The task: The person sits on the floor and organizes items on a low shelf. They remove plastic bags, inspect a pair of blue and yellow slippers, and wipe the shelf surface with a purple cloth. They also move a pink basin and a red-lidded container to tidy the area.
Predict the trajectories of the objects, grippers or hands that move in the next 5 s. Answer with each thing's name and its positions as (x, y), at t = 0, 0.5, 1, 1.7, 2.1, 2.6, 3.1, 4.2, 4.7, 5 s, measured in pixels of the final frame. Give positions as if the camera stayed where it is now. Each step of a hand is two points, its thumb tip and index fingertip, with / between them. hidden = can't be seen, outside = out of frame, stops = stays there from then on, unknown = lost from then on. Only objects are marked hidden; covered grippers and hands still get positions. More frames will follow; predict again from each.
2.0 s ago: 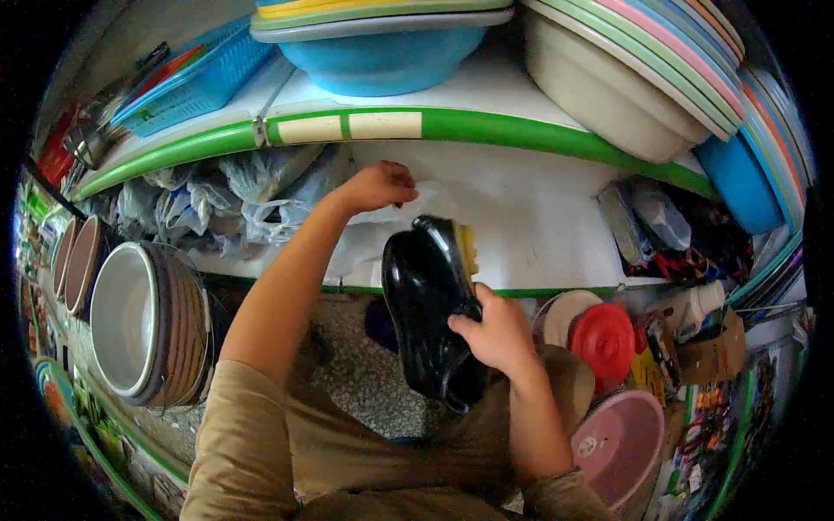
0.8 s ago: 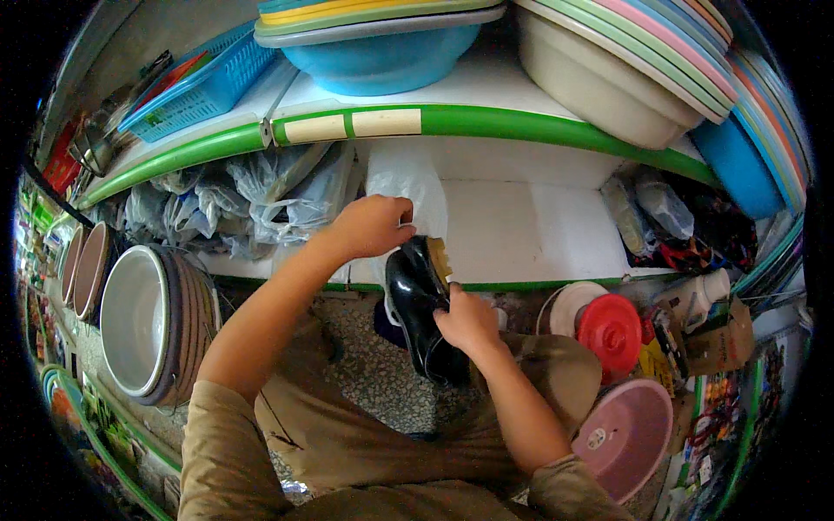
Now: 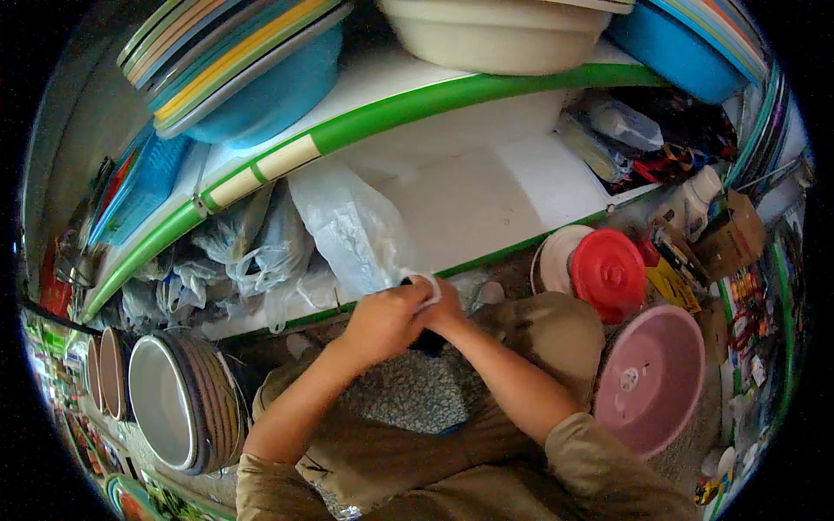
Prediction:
black rubber boots with yellow soles: (422, 328) (396, 296) (395, 277) (407, 252) (406, 242) (426, 248) (407, 258) (377, 233) hidden hidden
translucent white plastic bag: (354, 232) (395, 225) (392, 226) (391, 238) (396, 236) (417, 255) (410, 246) (383, 208) (348, 262) (356, 248)
left hand: (433, 316)/(426, 302) (340, 302)/(326, 288) (338, 304)/(341, 302) (394, 360)/(391, 349) (390, 368)/(393, 365) (424, 385)/(419, 377) (370, 290)/(370, 289) (328, 241)/(337, 227) (375, 257)/(375, 237) (395, 265)/(394, 244)
right hand: (411, 294)/(411, 288) (418, 263)/(415, 249) (428, 256)/(425, 253) (455, 231)/(433, 227) (436, 244)/(432, 236) (424, 233)/(417, 227) (401, 246)/(395, 250) (433, 192)/(442, 184) (402, 256)/(394, 264) (389, 269)/(393, 259)

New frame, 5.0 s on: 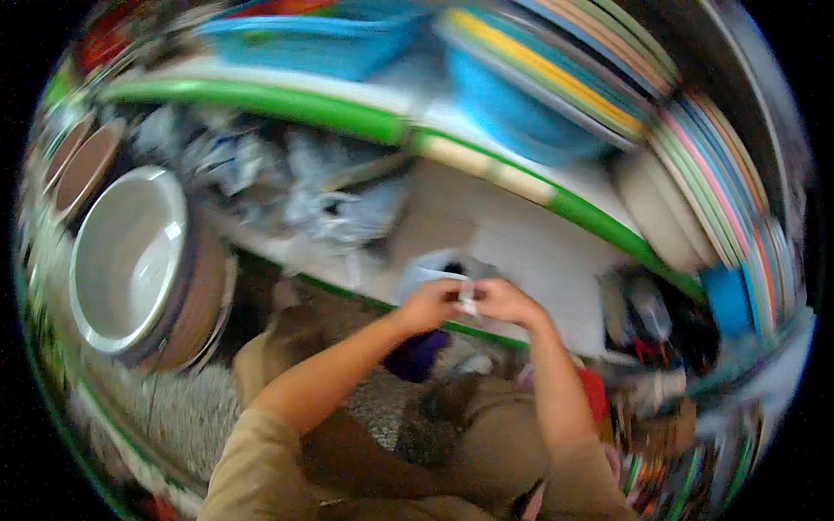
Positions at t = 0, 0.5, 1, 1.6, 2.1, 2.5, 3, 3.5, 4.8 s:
translucent white plastic bag: (439, 274) (438, 291) (441, 296) (442, 291) (435, 284) (433, 288) (442, 290) (401, 242) (309, 149)
left hand: (463, 310)/(474, 293) (416, 310)/(405, 299) (419, 341)/(420, 333) (440, 295)/(442, 299) (434, 318)/(422, 309) (422, 316)/(402, 282) (439, 279)/(431, 280) (374, 212)/(391, 213) (332, 175)/(295, 131)
right hand: (461, 311)/(460, 303) (471, 285)/(474, 284) (465, 258)/(449, 270) (445, 304)/(442, 312) (443, 303)/(444, 310) (439, 289)/(441, 296) (477, 272)/(475, 282) (448, 280)/(412, 301) (329, 166)/(329, 146)

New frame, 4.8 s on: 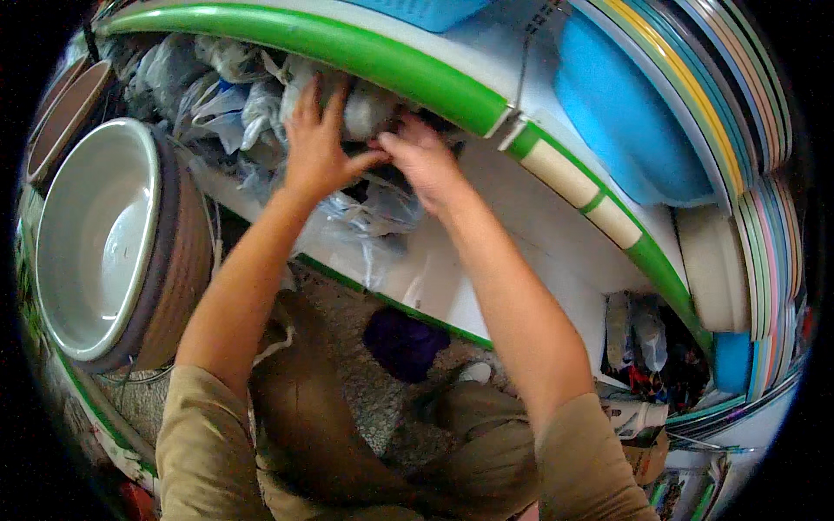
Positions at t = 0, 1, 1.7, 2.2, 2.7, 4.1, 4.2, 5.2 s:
small bucket with cream top: (560, 398) (560, 398) (560, 398) (560, 398) (560, 398) (534, 404) (533, 402) hidden
pink plastic basin: (599, 502) (599, 502) (577, 515) (569, 516) (568, 506) stops
left hand: (372, 146)/(334, 80) (299, 156)/(301, 96) (366, 270)/(401, 222) (420, 342)/(441, 307) (418, 369)/(433, 336) (399, 384)/(407, 346) (398, 384)/(406, 346) (373, 355)/(376, 310)
right hand: (375, 134)/(375, 109) (602, 410)/(616, 390) (515, 471)/(523, 457) (511, 471)/(517, 463) (537, 429)/(538, 431) (526, 412)/(529, 407) (527, 413)/(530, 408) (520, 387)/(529, 381)

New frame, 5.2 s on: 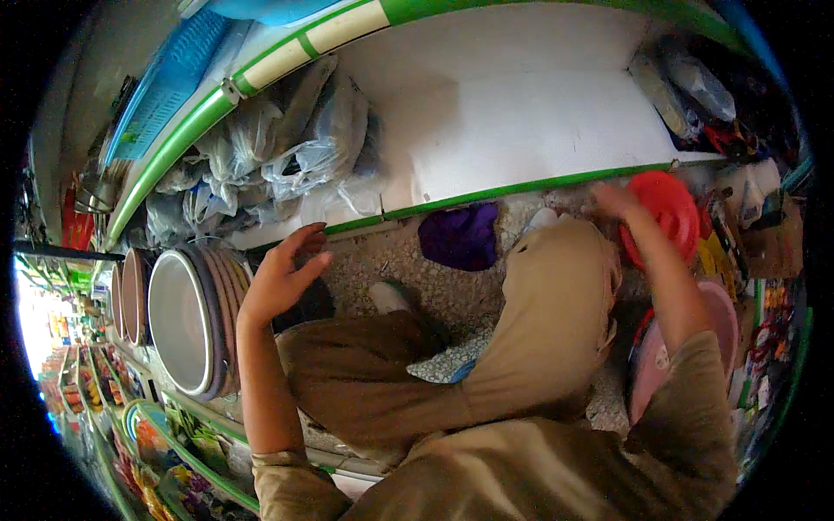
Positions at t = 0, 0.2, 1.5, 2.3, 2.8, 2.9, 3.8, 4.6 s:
purple cloth: (459, 237) (459, 237) (467, 201) (426, 190) (463, 148) (460, 151) (441, 181) (444, 177)
left hand: (328, 257)/(321, 226) (379, 250)/(373, 221) (390, 164)/(395, 153) (416, 201)/(415, 173) (448, 180)/(418, 143) (462, 176)/(456, 164) (399, 149)/(449, 151) (397, 155)/(405, 154)
right hand: (585, 211)/(595, 199) (573, 220)/(583, 209) (515, 183)/(524, 164) (417, 144)/(418, 142) (455, 131)/(454, 125) (449, 138)/(447, 129) (434, 159)/(425, 147) (480, 139)/(478, 131)

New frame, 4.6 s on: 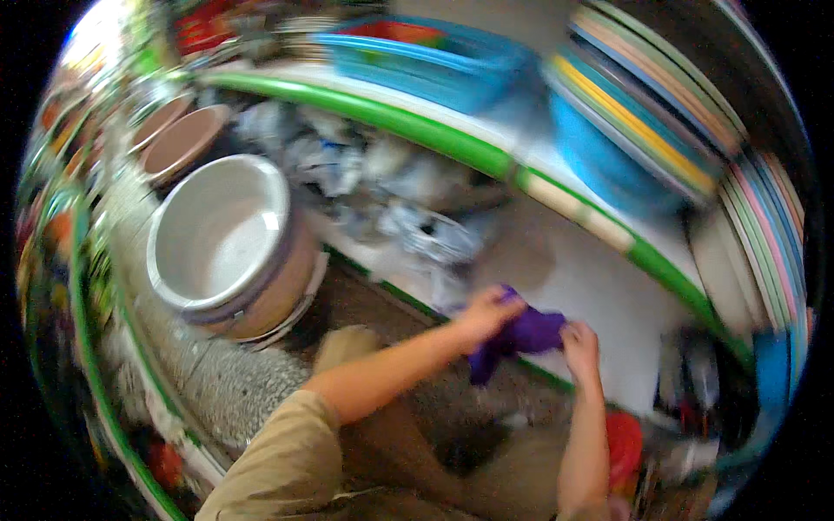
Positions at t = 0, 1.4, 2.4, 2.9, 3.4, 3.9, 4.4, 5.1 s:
purple cloth: (519, 333) (516, 260) (602, 314) (565, 338) (558, 316) (625, 379) (579, 340) (599, 370)
left hand: (520, 302)/(519, 303) (474, 381)/(487, 363) (471, 381)/(487, 356) (471, 389)/(489, 362) (474, 393)/(490, 366) (457, 383)/(471, 357) (472, 391)/(490, 364) (471, 393)/(485, 368)
right hand: (562, 329)/(563, 320) (520, 255)/(533, 248) (601, 304)/(608, 290) (579, 364)/(581, 347) (559, 337)/(561, 314) (627, 387)/(632, 387) (569, 362)/(578, 347) (597, 375)/(606, 368)

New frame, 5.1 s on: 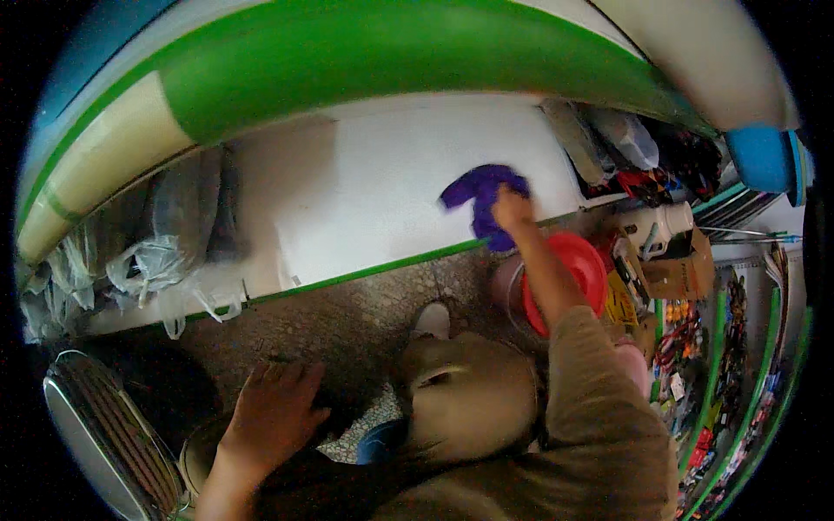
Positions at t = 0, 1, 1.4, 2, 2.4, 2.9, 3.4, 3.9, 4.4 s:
purple cloth: (487, 199) (430, 274) (491, 252) hidden hidden (136, 506) outside hidden hidden
pink plastic basin: (631, 370) (631, 370) (631, 370) (631, 370) (631, 370) (631, 370) (631, 370) (622, 430) (593, 412)
left hand: (323, 415)/(314, 372) (321, 413)/(313, 373) (317, 385)/(314, 355) (114, 457)/(75, 421) unknown
right hand: (489, 207)/(496, 192) (472, 271)/(453, 256) (502, 229)/(498, 207) (276, 404)/(208, 339) (495, 271)/(476, 222) (573, 299)/(574, 268) (614, 333)/(625, 318) (534, 387)/(536, 367) (537, 375)/(540, 361)

